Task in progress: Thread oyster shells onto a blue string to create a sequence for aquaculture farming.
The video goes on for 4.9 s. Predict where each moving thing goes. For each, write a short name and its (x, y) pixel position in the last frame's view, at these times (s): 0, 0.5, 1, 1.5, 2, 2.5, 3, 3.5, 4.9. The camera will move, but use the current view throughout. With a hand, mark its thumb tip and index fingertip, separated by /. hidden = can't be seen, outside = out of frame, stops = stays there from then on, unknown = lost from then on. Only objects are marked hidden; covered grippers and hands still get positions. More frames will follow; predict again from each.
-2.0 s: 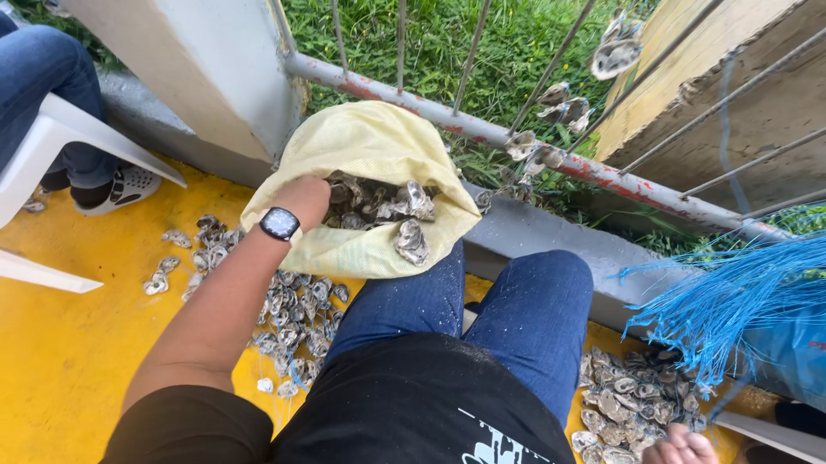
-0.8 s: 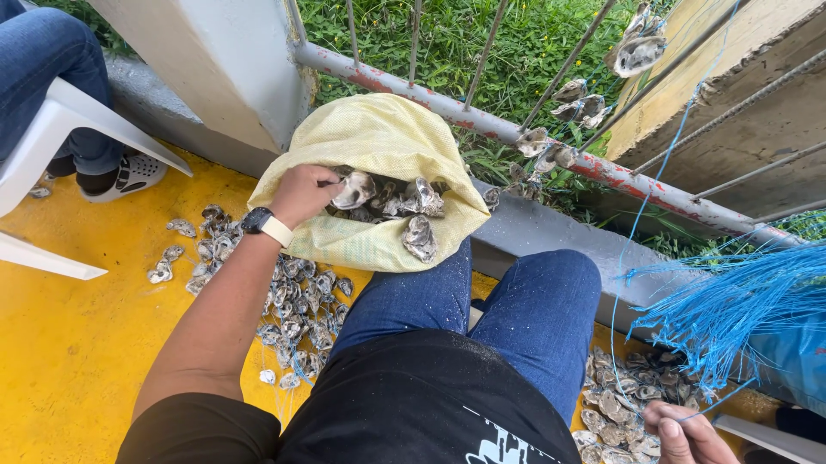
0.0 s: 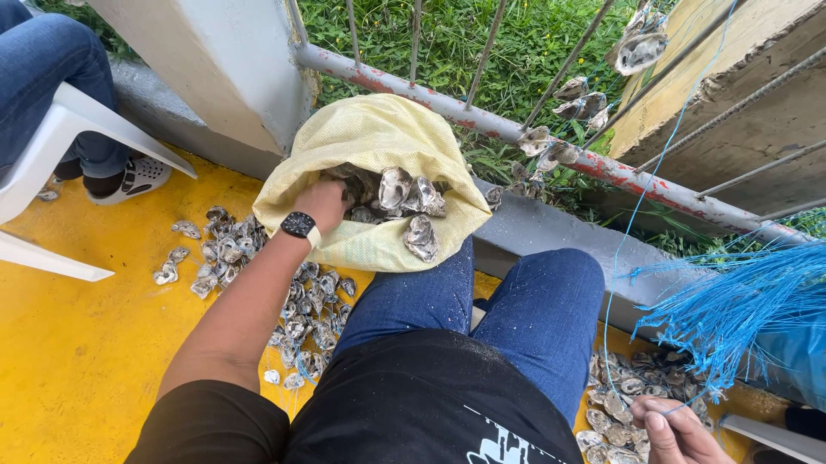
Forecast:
blue string: (610, 290) (617, 281) (631, 275) (597, 262) (587, 265) (581, 257) (563, 305) (581, 281) (718, 66)
grey-brown oyster shell: hidden (349, 193) (418, 232) (499, 253) (529, 300) (552, 313) (569, 284) hidden (672, 142)
left hand: (345, 205)/(340, 196) (336, 196)/(342, 179) (408, 224)/(417, 212) (489, 247)/(504, 260) (515, 286)/(522, 292) (544, 306)/(547, 294) (557, 287)/(565, 282) (634, 161)/(645, 163) (674, 118)/(681, 111)
right hand: (656, 411)/(649, 405) (656, 406)/(650, 403) (584, 362)/(586, 348) (544, 326)/(546, 312) (548, 317)/(549, 306) (558, 322)/(557, 296) (595, 374)/(591, 372) (550, 377)/(546, 370) (714, 190)/(723, 177)

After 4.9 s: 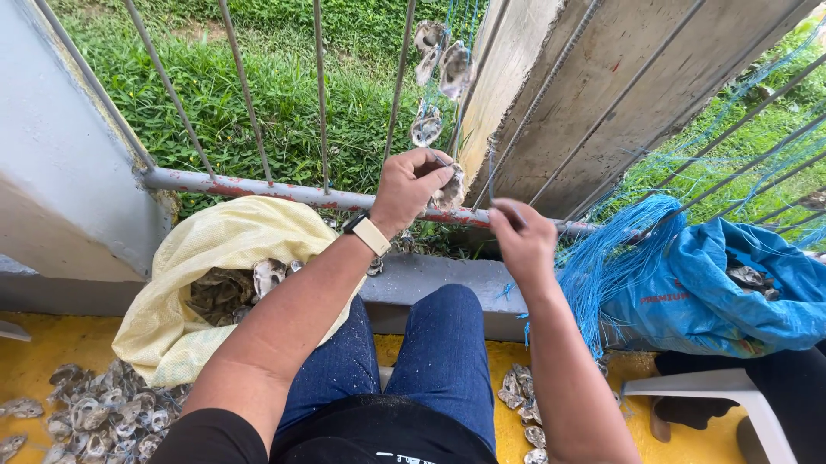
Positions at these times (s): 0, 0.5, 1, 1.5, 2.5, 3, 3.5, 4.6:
blue string: (462, 135) (459, 141) (449, 221) (449, 267) (468, 259) (465, 253) (436, 271) (405, 278)
grey-brown oyster shell: (448, 188) (451, 191) (447, 179) (457, 179) (435, 167) (425, 161) stops
oval grey oyster shell: hidden hidden hidden hidden hidden hidden (227, 300) (361, 321)
left hand: (449, 172)/(451, 167) (452, 178)/(454, 171) (447, 174)/(442, 155) (452, 170)/(449, 170) (208, 262)/(205, 252) (199, 315)/(201, 314) (212, 318)/(217, 312) (341, 334)/(346, 326)
right hand: (494, 212)/(497, 202) (474, 172)/(475, 158) (436, 279)/(441, 277) (442, 347)/(441, 340) (529, 360)/(523, 336) (495, 354)/(501, 349) (459, 375)/(456, 366) (403, 357)/(401, 349)

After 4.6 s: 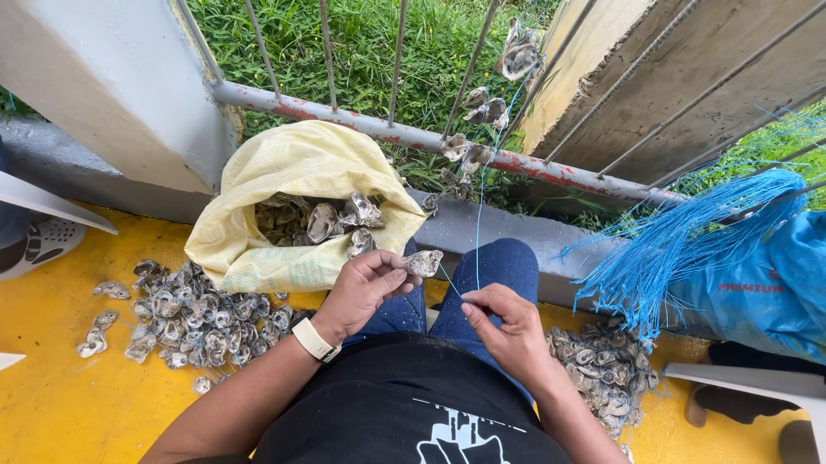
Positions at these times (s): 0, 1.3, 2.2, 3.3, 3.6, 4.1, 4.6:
blue string: (479, 226) (470, 218) (495, 292) (510, 280) (523, 168) (497, 277) (544, 191)
oval grey oyster shell: (422, 263) (479, 299) (490, 270) (498, 219) (501, 234) (513, 221) (510, 218)
left hand: (400, 273)/(405, 266) (477, 298)/(482, 258) (488, 263)/(494, 251) (492, 201)/(498, 193) (503, 214)/(507, 208) (504, 210)/(511, 201) (502, 198)/(506, 193)
right hand: (465, 309)/(464, 300) (472, 303)/(477, 276) (535, 328)/(526, 331) (521, 326)/(516, 325) (540, 226)/(541, 218) (500, 358)/(495, 351) (562, 259)/(562, 253)

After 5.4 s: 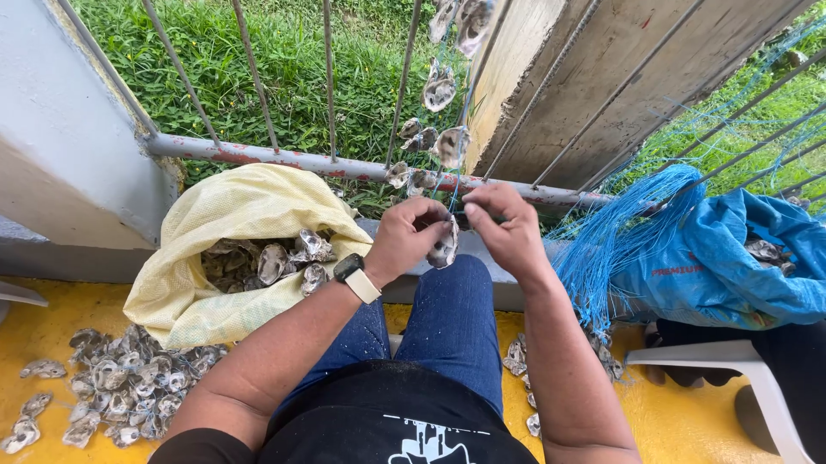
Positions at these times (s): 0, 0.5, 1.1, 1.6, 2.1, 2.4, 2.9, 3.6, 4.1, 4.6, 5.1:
blue string: (456, 193) (450, 251) (448, 282) (446, 287) (427, 219) (427, 231) (421, 237) (418, 239) (418, 238) (417, 242) (405, 235)
oval grey oyster shell: (444, 244) (445, 237) (458, 241) (428, 205) (380, 173) stops
left hand: (448, 227)/(448, 221) (443, 223)/(439, 205) (458, 233)/(462, 214) (430, 190)/(426, 183) (285, 277)/(285, 268) (199, 312)/(207, 311) (206, 282)/(208, 279) (207, 264)/(203, 251) (208, 268)/(203, 255) (208, 273)/(200, 261) (289, 288)/(296, 284)
right hand: (465, 213)/(462, 202) (452, 303)/(457, 302) (440, 329)/(442, 330) (456, 362)/(456, 362) (450, 270)/(441, 262) (450, 285)/(445, 278) (438, 297)/(437, 294) (436, 298)/(436, 295) (429, 303)/(427, 299) (433, 303)/(432, 300) (387, 309)/(383, 302)

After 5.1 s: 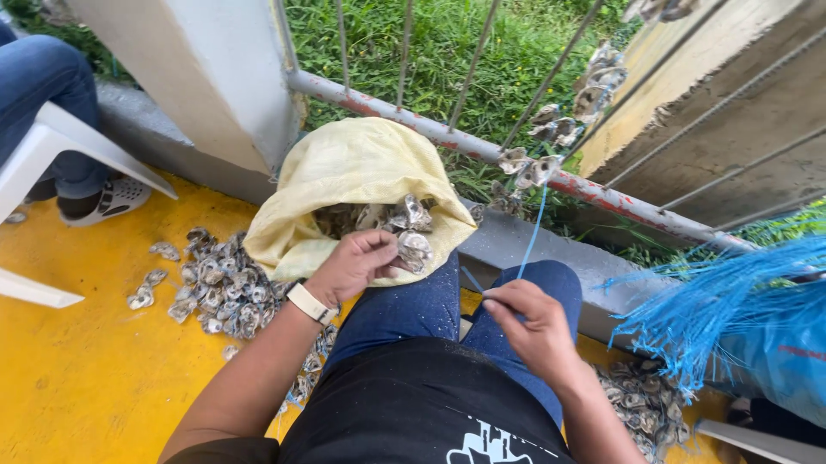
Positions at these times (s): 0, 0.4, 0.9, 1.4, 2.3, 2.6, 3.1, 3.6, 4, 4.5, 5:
blue string: (533, 235) (529, 237) (531, 235) (527, 231) (518, 239) (506, 302) (508, 303) (513, 308) (550, 274) (556, 273) (539, 259)
round white oyster shell: (413, 250) (468, 262) (514, 305) (532, 313) (520, 289) (519, 284) (526, 279) (528, 279) (544, 308) (543, 296) (538, 297)
left hand: (393, 250)/(400, 248) (433, 257)/(443, 255) (474, 298)/(482, 287) (512, 300)/(521, 267) (505, 280)/(511, 273) (500, 277)/(510, 273) (506, 274)/(517, 267) (510, 268)/(518, 263) (527, 296)/(531, 288) (521, 288)/(531, 281) (519, 291)/(531, 283)
right hand: (490, 304)/(487, 296) (489, 312)/(486, 305) (501, 304)/(496, 295) (530, 307)/(526, 284) (534, 318)/(526, 317) (505, 334)/(505, 334) (506, 340)/(505, 340) (512, 339)/(513, 342) (551, 260)/(541, 258) (544, 283)/(548, 275) (496, 344)/(495, 343)

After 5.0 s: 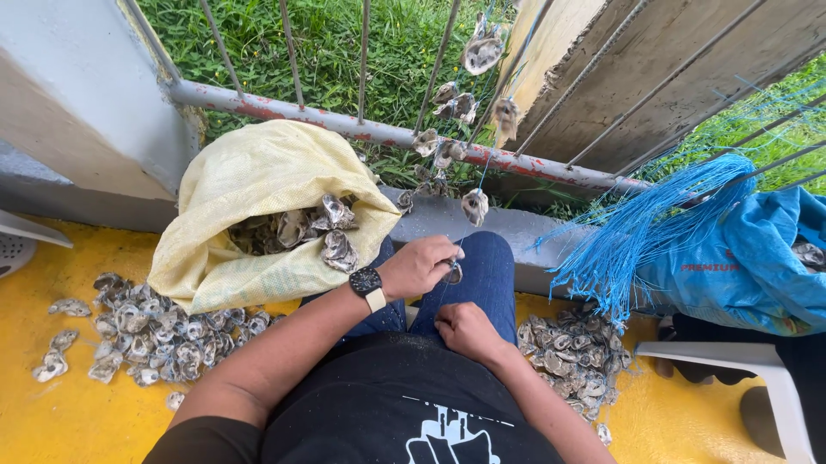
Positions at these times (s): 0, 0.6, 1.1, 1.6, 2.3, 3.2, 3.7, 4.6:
blue string: (465, 232) (442, 294) (485, 258) (481, 265) (462, 201) (461, 195) (474, 219) (483, 219)
round white oyster shell: (452, 269) (432, 271) (455, 233) stops
small grey oyster shell: hidden hidden hidden hidden (359, 248) (412, 275) (431, 267) (427, 305)
left hand: (448, 267)/(458, 257) (450, 258)/(447, 255) (294, 232)/(294, 229) (260, 246)/(256, 233) (349, 249)/(353, 240) (405, 280)/(412, 268) (416, 274)/(423, 271) (436, 285)/(445, 271)
right hand: (440, 322)/(439, 321) (437, 329)/(440, 325) (492, 302)/(487, 286) (499, 311)/(493, 299) (424, 282)/(423, 275) (422, 282)/(420, 277) (443, 269)/(445, 274) (449, 279)/(446, 279)

